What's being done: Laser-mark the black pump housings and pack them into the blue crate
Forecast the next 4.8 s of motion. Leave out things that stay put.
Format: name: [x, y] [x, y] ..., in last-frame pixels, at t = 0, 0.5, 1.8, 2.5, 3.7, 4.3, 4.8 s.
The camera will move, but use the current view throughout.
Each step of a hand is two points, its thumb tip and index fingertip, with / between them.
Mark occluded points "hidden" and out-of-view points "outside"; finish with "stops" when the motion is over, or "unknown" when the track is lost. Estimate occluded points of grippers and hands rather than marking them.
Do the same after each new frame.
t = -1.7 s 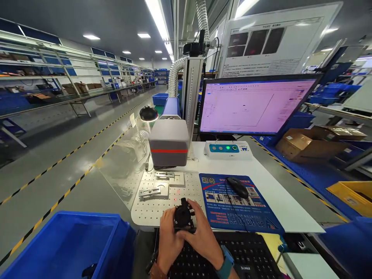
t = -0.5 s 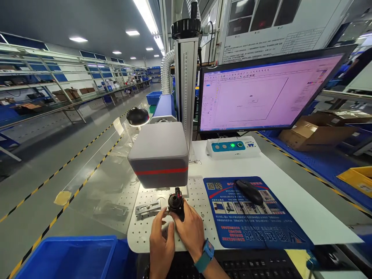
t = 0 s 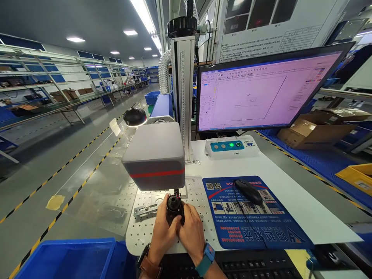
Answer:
black pump housing: [174, 207] [183, 211] [176, 203] [180, 211] [174, 207] stops
left hand: [174, 214]/[168, 196] [188, 232]/[185, 222] [172, 223]/[169, 206] [182, 215]/[175, 198] [170, 211]/[169, 200] stops
right hand: [182, 217]/[179, 203] [185, 218]/[189, 194] [177, 210]/[178, 188] [183, 216]/[188, 204] [182, 214]/[177, 198] stops

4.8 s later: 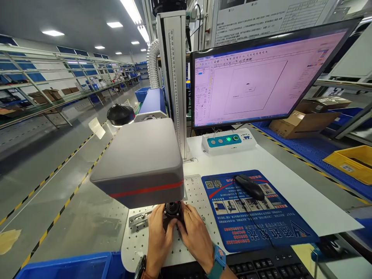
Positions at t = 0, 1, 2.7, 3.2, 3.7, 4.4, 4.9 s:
left hand: [171, 215]/[168, 202] [171, 215]/[168, 203] [150, 244]/[146, 231] outside outside [172, 226]/[159, 209] [174, 218]/[166, 198]
right hand: [179, 218]/[176, 200] [179, 219]/[177, 201] outside/[218, 266] outside outside [220, 223]/[219, 225] [220, 224]/[219, 225]

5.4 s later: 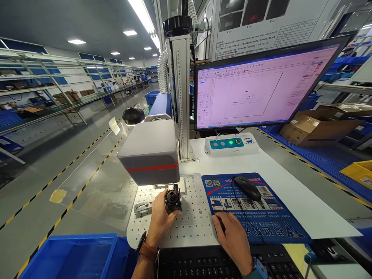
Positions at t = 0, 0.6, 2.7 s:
black pump housing: [173, 201] [173, 215] outside
left hand: [175, 210]/[169, 192] [173, 222]/[167, 204] outside
right hand: [214, 217]/[215, 218] [214, 219]/[215, 218] outside

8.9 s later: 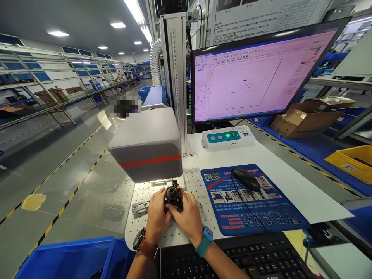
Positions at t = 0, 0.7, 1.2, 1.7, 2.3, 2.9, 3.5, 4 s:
right hand: [168, 204]/[175, 190] [168, 204]/[175, 191] [169, 203]/[175, 190] [223, 275]/[216, 253] unknown

